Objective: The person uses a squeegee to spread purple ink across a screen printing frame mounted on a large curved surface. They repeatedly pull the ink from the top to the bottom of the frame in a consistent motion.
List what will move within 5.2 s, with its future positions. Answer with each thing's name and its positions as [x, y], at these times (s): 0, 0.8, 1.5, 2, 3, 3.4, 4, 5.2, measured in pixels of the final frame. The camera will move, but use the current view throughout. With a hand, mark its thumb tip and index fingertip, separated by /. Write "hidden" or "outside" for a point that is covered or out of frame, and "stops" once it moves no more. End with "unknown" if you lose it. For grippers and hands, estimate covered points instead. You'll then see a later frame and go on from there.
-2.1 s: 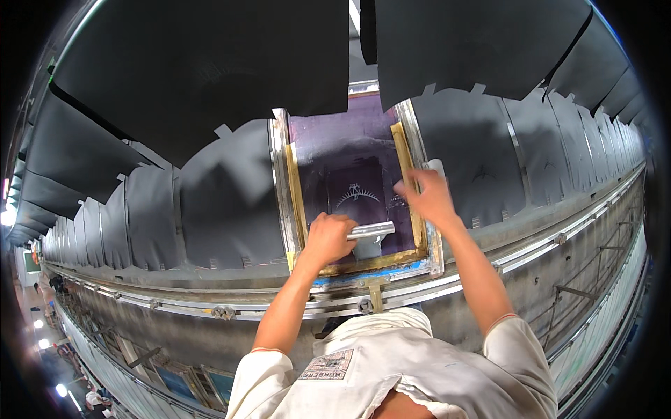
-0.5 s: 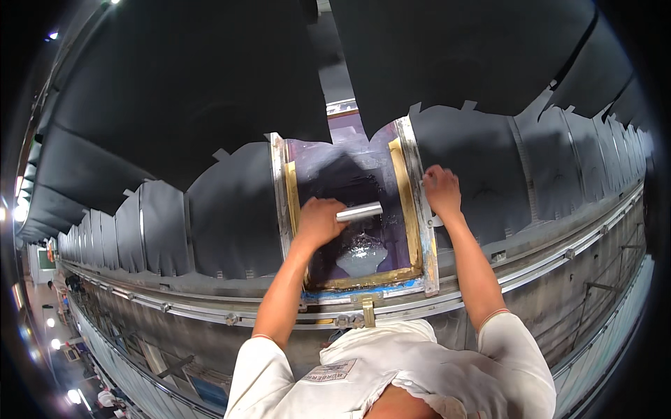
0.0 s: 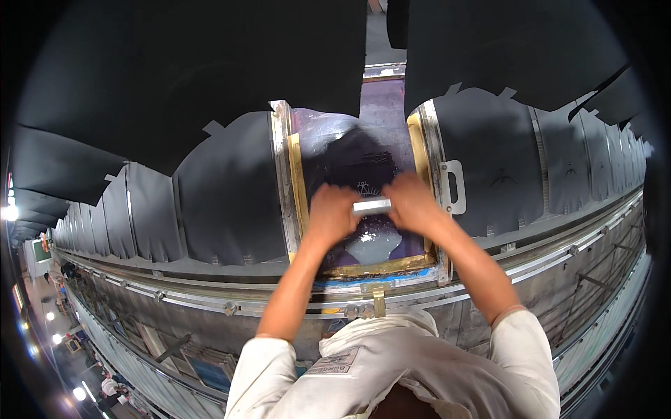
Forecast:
metal-handled squeegee: [368, 207] [370, 214] [369, 204] [270, 259] [222, 193] [235, 245] [228, 196] [223, 260]
metal printing frame with purple screen: [362, 173] [362, 173] [364, 181] [266, 197] [203, 202] stops
left hand: [359, 211]/[357, 205] [360, 221]/[357, 211] [351, 213]/[362, 198] [263, 269]/[262, 255] [218, 200]/[218, 192] [228, 249]/[228, 241] [223, 201]/[222, 191] [218, 268]/[216, 258]
right hand: [391, 206]/[391, 198] [388, 217]/[388, 207] [449, 154]/[452, 159] [348, 159]/[354, 162] [231, 199]/[235, 190] [252, 247]/[248, 238] [243, 199]/[242, 192] [285, 166]/[295, 169]

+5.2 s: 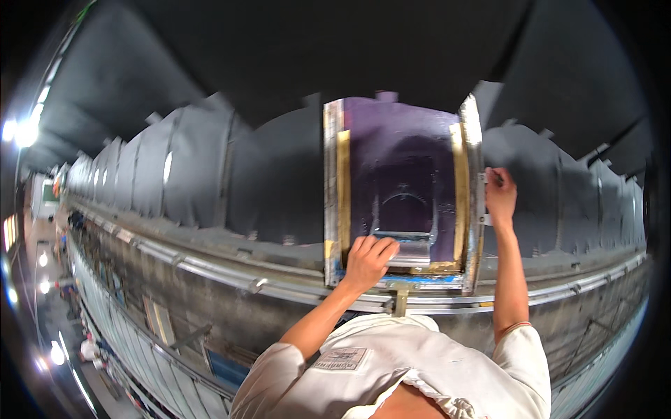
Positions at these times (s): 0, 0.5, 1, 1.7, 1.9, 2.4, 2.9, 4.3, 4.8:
metal-handled squeegee: [401, 249] [276, 229] [274, 193] [278, 214] [284, 168] [277, 230] [281, 168] [270, 179] [273, 232]
metal printing frame with purple screen: [403, 184] [278, 181] [266, 174] [266, 174] [266, 174] [266, 174] [278, 179] [259, 176] [259, 176]
left hand: [384, 258]/[396, 245] [267, 232]/[267, 224] [269, 197]/[268, 189] [269, 215]/[269, 208] [277, 174]/[272, 168] [271, 232]/[271, 223] [274, 175]/[273, 162] [265, 185]/[265, 177] [263, 233]/[265, 227]
right hand: [487, 171]/[489, 175] [353, 168]/[359, 173] [321, 164]/[336, 160] [293, 221]/[293, 213] [296, 176]/[298, 170] [286, 235]/[290, 227] [355, 172]/[364, 173] [280, 176]/[295, 171] [289, 238]/[288, 231]

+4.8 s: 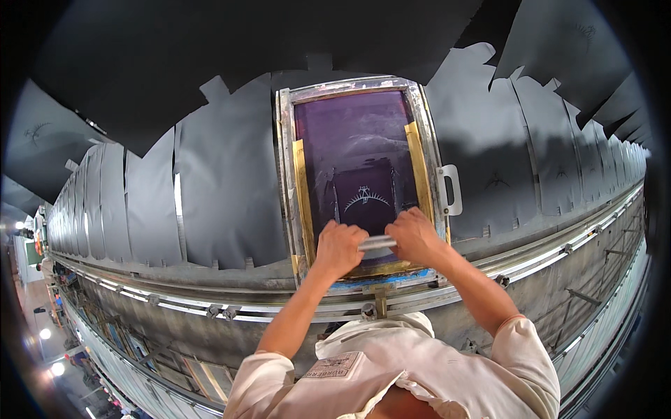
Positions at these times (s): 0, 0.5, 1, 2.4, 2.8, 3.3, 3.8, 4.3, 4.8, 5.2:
metal-handled squeegee: [374, 244] [364, 169] [371, 230] [368, 205] [368, 248] [325, 255] [332, 248] [269, 251] [327, 222] [325, 215]
metal printing frame with purple screen: [361, 174] [361, 174] [361, 174] [368, 182] [345, 187] [328, 186] [324, 188] [326, 185] [327, 179] [322, 185]
left hand: [361, 248]/[364, 240] [354, 178]/[350, 172] [358, 237]/[360, 228] [355, 217]/[360, 204] [355, 263]/[359, 248] [314, 250]/[327, 246] [322, 245]/[334, 243] [278, 262]/[269, 262] [321, 230]/[322, 216] [316, 220]/[315, 212]
right hand: [394, 245]/[393, 238] [379, 176]/[382, 168] [389, 236]/[390, 229] [446, 164]/[446, 167] [440, 159]/[439, 166] [417, 167]/[421, 171] [415, 164]/[416, 156] [410, 163]/[410, 159] [414, 159]/[413, 159] [399, 160]/[407, 154]

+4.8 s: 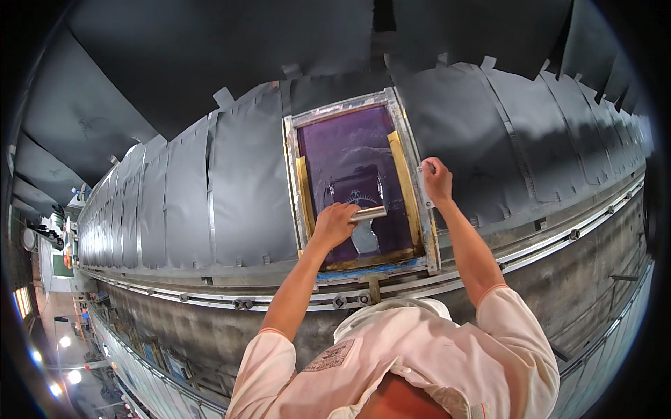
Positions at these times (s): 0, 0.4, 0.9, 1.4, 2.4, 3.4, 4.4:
metal-handled squeegee: [361, 215] [358, 210] [367, 242] [363, 193] [369, 246] [344, 219] [344, 187]
metal printing frame with purple screen: [359, 183] [355, 186] [354, 183] [354, 183] [360, 189] [342, 196] [342, 196]
left hand: [357, 221]/[357, 210] [352, 214]/[351, 208] [356, 240]/[358, 232] [357, 196]/[353, 192] [358, 256]/[365, 245] [337, 225]/[334, 219] [336, 194]/[333, 189]
right hand: [424, 161]/[424, 162] [410, 161]/[416, 157] [383, 237]/[381, 231] [380, 194]/[380, 191] [431, 154]/[436, 158] [387, 176]/[395, 170] [356, 191]/[359, 186]

